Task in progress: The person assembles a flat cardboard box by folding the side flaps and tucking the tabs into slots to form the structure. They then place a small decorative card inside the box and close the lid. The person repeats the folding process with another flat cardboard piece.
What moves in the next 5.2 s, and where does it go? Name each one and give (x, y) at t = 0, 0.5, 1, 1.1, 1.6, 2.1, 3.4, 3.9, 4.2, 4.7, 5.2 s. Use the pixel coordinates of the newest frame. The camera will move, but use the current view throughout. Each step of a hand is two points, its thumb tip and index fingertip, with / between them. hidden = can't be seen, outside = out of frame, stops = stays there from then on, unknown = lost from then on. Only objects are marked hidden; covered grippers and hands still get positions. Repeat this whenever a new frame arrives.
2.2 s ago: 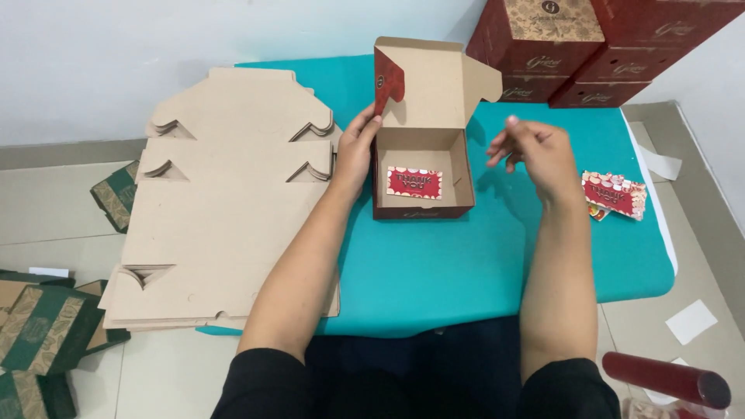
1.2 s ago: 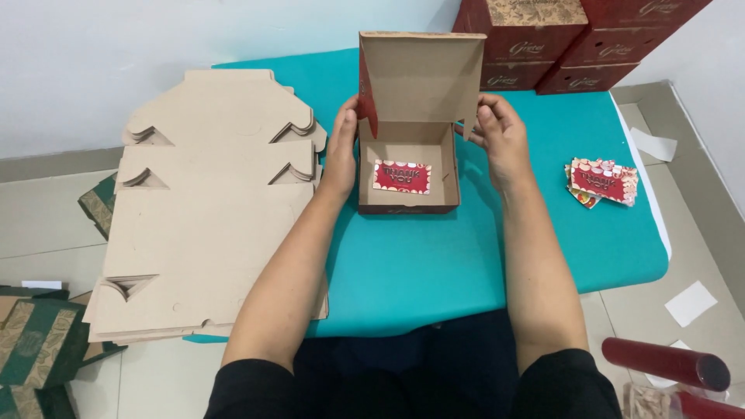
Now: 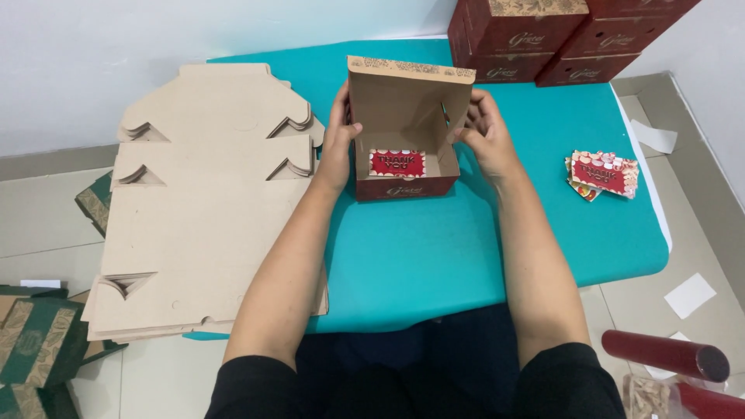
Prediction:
red gift box with patterned tan lid: (406, 135) (414, 135) (432, 134) (434, 130) (432, 133) (434, 130) outside outside outside (592, 25) (592, 25)
flat die-cut cardboard box blank: (209, 198) (209, 198) (209, 198) (209, 198) (209, 198) (209, 198) (209, 198) (209, 198) (209, 198) (278, 110) (245, 158)
left hand: (362, 126)/(353, 77) (363, 131)/(352, 80) (374, 133)/(377, 91) (393, 139)/(377, 96) (410, 160)/(390, 101) (411, 168)/(391, 103) (457, 67)/outside (513, 1)/outside (507, 4)/outside (282, 195)/(272, 133) (215, 301)/(204, 235)
right hand: (454, 132)/(455, 95) (455, 136)/(454, 96) (458, 140)/(448, 95) (448, 142)/(444, 101) (467, 154)/(459, 105) (453, 162)/(452, 104) (538, 58)/(558, 23) outside (586, 4)/(607, 16) (403, 187)/(396, 165) (295, 297)/(279, 259)

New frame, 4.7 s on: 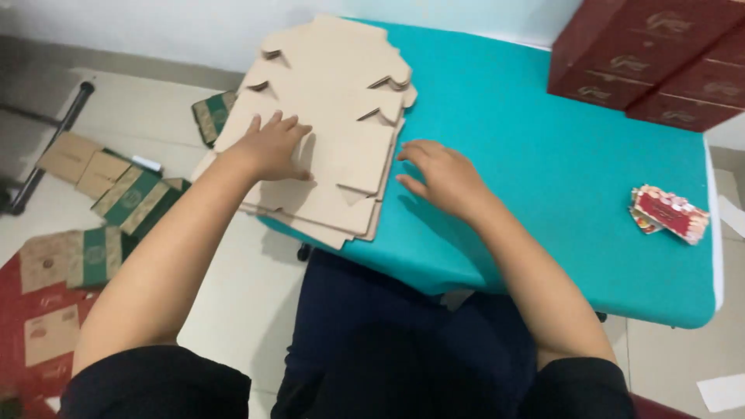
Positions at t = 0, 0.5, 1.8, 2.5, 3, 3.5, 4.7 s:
flat die-cut cardboard box blank: (317, 116) (284, 148) (435, 176) (438, 175) (438, 178) (438, 175) (438, 159)
left hand: (308, 177)/(309, 129) (242, 249)/(244, 197) (416, 220)/(424, 196) (432, 305)/(419, 251) (438, 302)/(420, 249) (437, 302)/(419, 248) (425, 190)/(407, 147)
right hand: (404, 178)/(401, 161) (305, 252)/(298, 222) (489, 222)/(492, 223) (430, 256)/(422, 242) (481, 262)/(468, 251) (465, 250)/(458, 237) (453, 140)/(447, 136)

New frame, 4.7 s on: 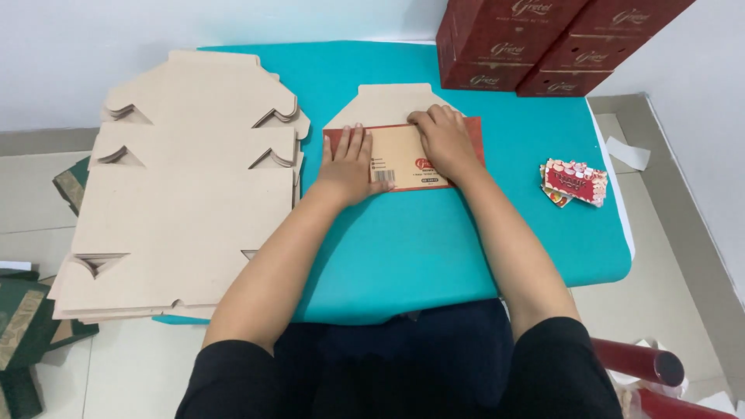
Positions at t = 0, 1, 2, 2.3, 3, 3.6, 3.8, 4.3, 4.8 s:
flat die-cut cardboard box blank: (403, 145) (404, 143) (402, 137) (423, 143) (415, 132) (423, 135) (419, 132) stops
left hand: (391, 185)/(367, 136) (388, 186)/(367, 134) (384, 188)/(365, 110) (398, 161)/(380, 130) (379, 144)/(389, 112) (397, 149)/(405, 121) (396, 150)/(402, 108) (394, 169)/(390, 138) (384, 167)/(389, 145)
right hand: (418, 125)/(411, 120) (420, 202)/(404, 184) (445, 182)/(452, 150) (471, 168)/(483, 165) (454, 159)/(460, 126) (474, 152)/(464, 136) (449, 157)/(469, 118) (415, 192)/(406, 172) (444, 173)/(443, 183)

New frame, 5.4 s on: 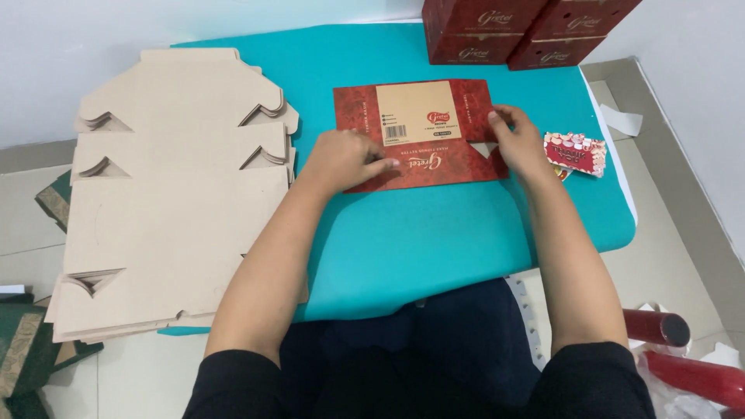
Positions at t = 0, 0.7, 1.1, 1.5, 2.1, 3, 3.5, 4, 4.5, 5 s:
flat die-cut cardboard box blank: (419, 132) (445, 114) (413, 195) (405, 223) (408, 191) (407, 186) (406, 187) (402, 173) stops
left hand: (394, 166)/(383, 162) (372, 104)/(370, 86) (258, 181)/(276, 122) (296, 308)/(309, 281) (311, 224)/(310, 207) (318, 247)/(321, 230) (317, 248)/(325, 230) (326, 250)/(328, 226) (325, 253)/(338, 224) (339, 265)/(330, 234)
right hand: (484, 117)/(489, 110) (518, 114)/(517, 97) (417, 257)/(396, 246) (394, 290)/(377, 277) (358, 279)/(354, 245) (335, 253)/(328, 231) (354, 273)/(352, 243) (385, 215)/(402, 174) (351, 241)/(344, 224) (398, 243)/(402, 221)

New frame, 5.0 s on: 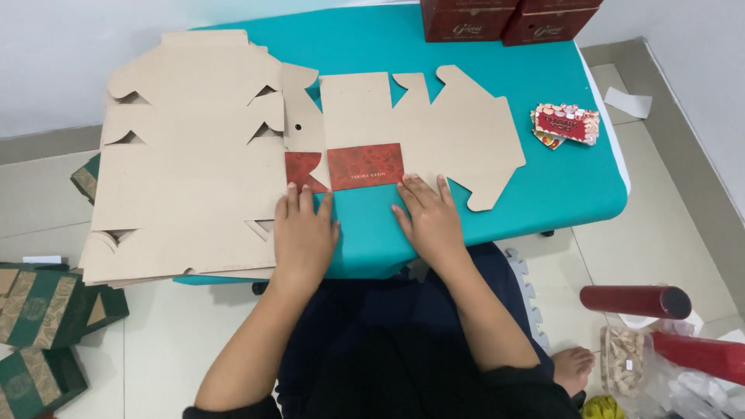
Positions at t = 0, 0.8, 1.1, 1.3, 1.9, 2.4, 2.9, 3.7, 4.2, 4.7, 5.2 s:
left hand: (336, 224)/(329, 196) (395, 208)/(404, 176) stops
right hand: (392, 205)/(396, 184) (422, 224)/(417, 187) (441, 181)/(453, 148) (435, 168)/(457, 138) (422, 187)/(421, 180) (418, 188)/(416, 179) (456, 207)/(464, 202) (478, 174)/(481, 162) (456, 183)/(457, 169) (498, 176)/(501, 163) (491, 157)/(490, 157)

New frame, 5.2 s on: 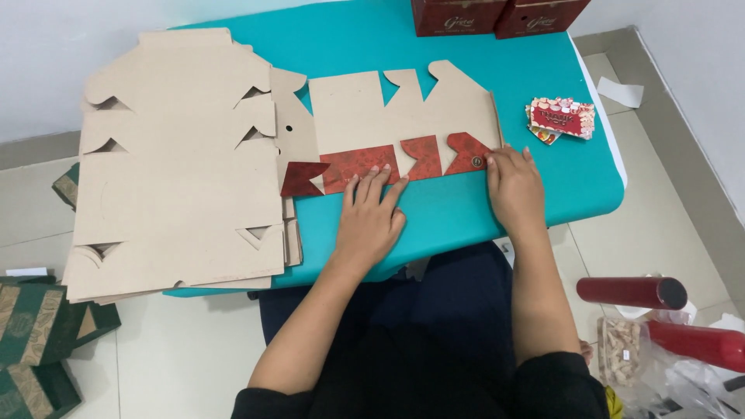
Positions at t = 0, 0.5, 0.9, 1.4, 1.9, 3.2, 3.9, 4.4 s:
flat die-cut cardboard box blank: (391, 130) (387, 130) (385, 131) (399, 140) (397, 174) (387, 156) stops
left hand: (395, 210)/(404, 181) (394, 209)/(405, 178) (403, 208)/(405, 179) (419, 205)/(403, 184) (384, 207)/(369, 202) (285, 196)/(275, 172) (318, 228)/(295, 200) (329, 233)/(305, 201)
right hand: (486, 157)/(485, 156) (478, 140)/(481, 128) (465, 111)/(467, 104) (484, 180)/(491, 183) (522, 206)/(485, 178) (317, 184)/(309, 151) (326, 229)/(321, 204) (325, 224)/(323, 203)

